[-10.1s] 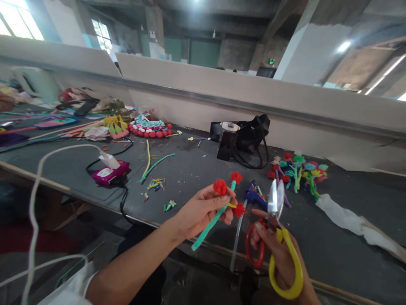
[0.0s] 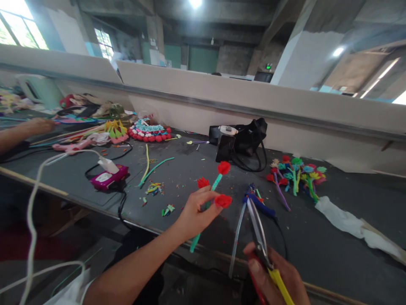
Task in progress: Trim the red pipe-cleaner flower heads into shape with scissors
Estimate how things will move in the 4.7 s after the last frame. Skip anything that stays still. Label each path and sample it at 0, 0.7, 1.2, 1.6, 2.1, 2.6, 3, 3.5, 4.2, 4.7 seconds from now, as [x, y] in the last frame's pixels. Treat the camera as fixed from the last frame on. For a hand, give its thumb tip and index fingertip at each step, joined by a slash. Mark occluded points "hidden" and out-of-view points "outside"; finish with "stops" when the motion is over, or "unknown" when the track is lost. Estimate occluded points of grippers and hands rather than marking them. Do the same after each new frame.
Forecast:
red pipe-cleaner flower sprig with green stem: [210, 199] [226, 223] [233, 225] [244, 225] [234, 244] [233, 239] [226, 222] [210, 209] [205, 206] [209, 206]
scissors with yellow and red handles: [266, 258] [273, 249] [286, 229] [280, 232] [265, 237] [266, 240] [279, 244] [262, 254] [261, 256] [259, 255]
left hand: [224, 203]/[225, 206] [234, 227]/[236, 241] [247, 245]/[232, 249] [244, 246]/[255, 231] [248, 237]/[246, 232] [247, 229]/[246, 228] [234, 226]/[241, 220] [227, 207]/[228, 214] [217, 206]/[215, 222] [224, 210]/[225, 224]
right hand: [252, 256]/[249, 257] [253, 240]/[251, 233] [267, 217]/[263, 207] [258, 219]/[258, 225] [243, 225]/[242, 230] [246, 226]/[244, 230] [256, 235]/[258, 223] [251, 247]/[250, 233] [252, 251]/[251, 239] [250, 252]/[250, 240]

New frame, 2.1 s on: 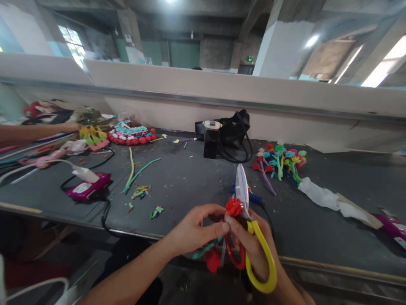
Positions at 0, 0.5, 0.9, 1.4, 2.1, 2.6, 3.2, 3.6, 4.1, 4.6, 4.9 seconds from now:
red pipe-cleaner flower sprig with green stem: [220, 237] [219, 232] [209, 217] [194, 206] [189, 204] [194, 204] [194, 205] [198, 208] [196, 205] stops
scissors with yellow and red handles: [249, 225] [249, 228] [263, 229] [250, 241] [249, 243] [247, 243] [245, 243] [244, 242] [242, 243] [232, 236] [231, 234]
left hand: [232, 227]/[232, 223] [231, 221]/[232, 220] [216, 220]/[224, 212] [210, 202]/[212, 208] [201, 202]/[200, 218] [208, 206]/[210, 219] [210, 205]/[216, 206] [214, 211]/[216, 220] [214, 201]/[216, 205] [214, 204]/[212, 204] [212, 202]/[209, 200]
right hand: [227, 217]/[228, 221] [230, 217]/[230, 222] [241, 225]/[244, 212] [239, 237]/[238, 223] [240, 240]/[239, 228] [238, 241]/[238, 230] [237, 241]/[237, 230] [235, 240]/[236, 230] [233, 239]/[236, 229] [228, 237]/[227, 224] [226, 235]/[228, 221]

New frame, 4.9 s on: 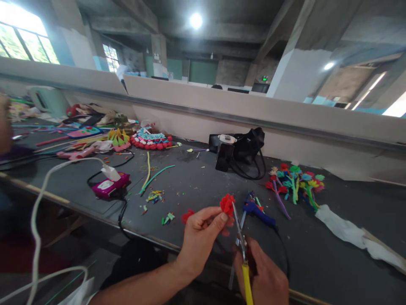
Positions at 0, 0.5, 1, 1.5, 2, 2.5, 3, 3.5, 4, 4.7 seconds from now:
red pipe-cleaner flower sprig with green stem: [213, 215] [212, 215] [215, 217] [204, 211] [209, 213] [209, 213] [229, 256] [222, 259] [221, 233] [212, 223]
scissors with yellow and red handles: [244, 252] [243, 252] [246, 255] [248, 255] [243, 251] [244, 250] [271, 241] [247, 256] [250, 254] [249, 249]
left hand: [231, 216]/[226, 212] [231, 216]/[228, 214] [233, 220]/[230, 217] [225, 210]/[220, 205] [229, 215]/[226, 215] [230, 216]/[226, 217] [241, 282]/[261, 282] [241, 274]/[237, 282] [239, 221]/[241, 223] [229, 211]/[229, 214]
right hand: [238, 252]/[240, 238] [237, 252]/[238, 239] [242, 253]/[239, 241] [243, 248]/[245, 239] [240, 251]/[242, 237] [236, 250]/[236, 240] [253, 237]/[249, 231] [233, 254]/[226, 264] [238, 243]/[235, 234] [248, 250]/[247, 232]

